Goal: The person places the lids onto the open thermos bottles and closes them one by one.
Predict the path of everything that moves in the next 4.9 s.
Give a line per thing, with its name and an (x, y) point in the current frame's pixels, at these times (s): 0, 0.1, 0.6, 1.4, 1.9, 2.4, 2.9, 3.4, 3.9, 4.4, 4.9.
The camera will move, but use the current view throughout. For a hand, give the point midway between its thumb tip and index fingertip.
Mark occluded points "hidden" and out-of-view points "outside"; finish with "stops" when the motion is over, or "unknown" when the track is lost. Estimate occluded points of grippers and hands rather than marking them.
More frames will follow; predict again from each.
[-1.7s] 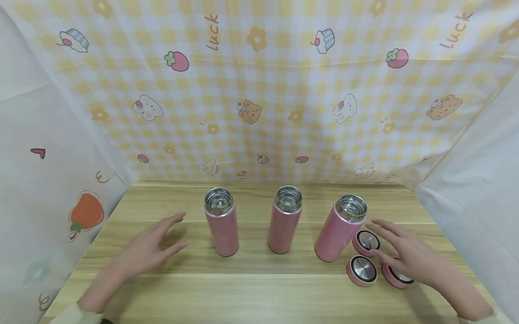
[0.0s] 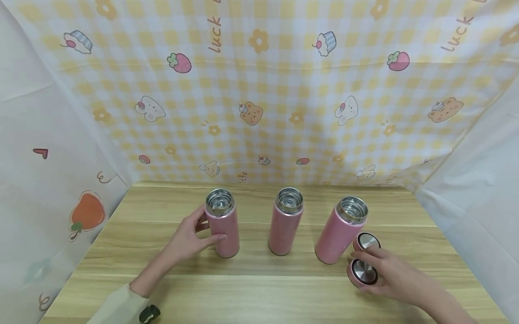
pink thermos lid with steel top: (362, 273) (362, 273) (363, 273) (360, 275) (356, 279) (349, 286) (341, 286) (333, 282) (328, 282) (323, 281) (318, 280)
right hand: (353, 277) (353, 278) (353, 278) (350, 279) (347, 283) (338, 291) (329, 291) (321, 287) (317, 287) (313, 286) (309, 286)

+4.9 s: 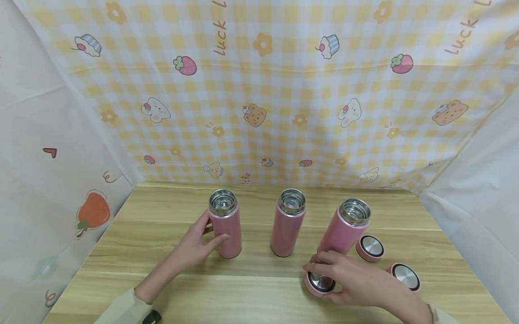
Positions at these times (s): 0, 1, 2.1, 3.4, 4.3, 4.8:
pink thermos lid with steel top: (320, 282) (312, 279) (301, 278) (295, 272) (288, 266) (286, 262)
right hand: (311, 287) (304, 285) (291, 284) (287, 281) (278, 275) (277, 271)

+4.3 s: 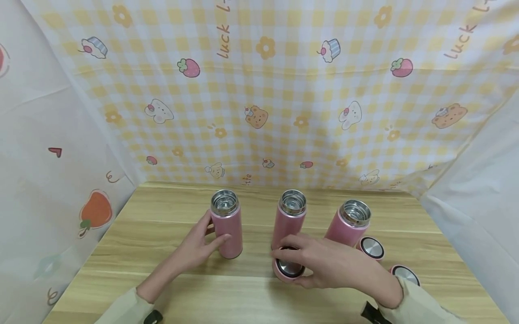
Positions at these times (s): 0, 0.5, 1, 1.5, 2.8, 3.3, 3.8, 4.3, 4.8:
pink thermos lid with steel top: (289, 265) (286, 262) (282, 254) (274, 244) (258, 223) (253, 217) (243, 208) (233, 202) (226, 197)
right hand: (279, 275) (278, 271) (272, 263) (264, 255) (245, 231) (240, 226) (233, 215) (223, 210) (217, 205)

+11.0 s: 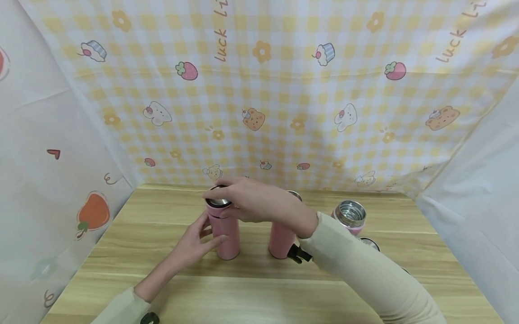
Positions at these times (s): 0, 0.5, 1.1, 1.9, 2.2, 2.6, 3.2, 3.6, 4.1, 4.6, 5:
right hand: (207, 209) (210, 213) (208, 209) (207, 211) (206, 211) (208, 208) (215, 204) (218, 203) (216, 205) (210, 209) (211, 210)

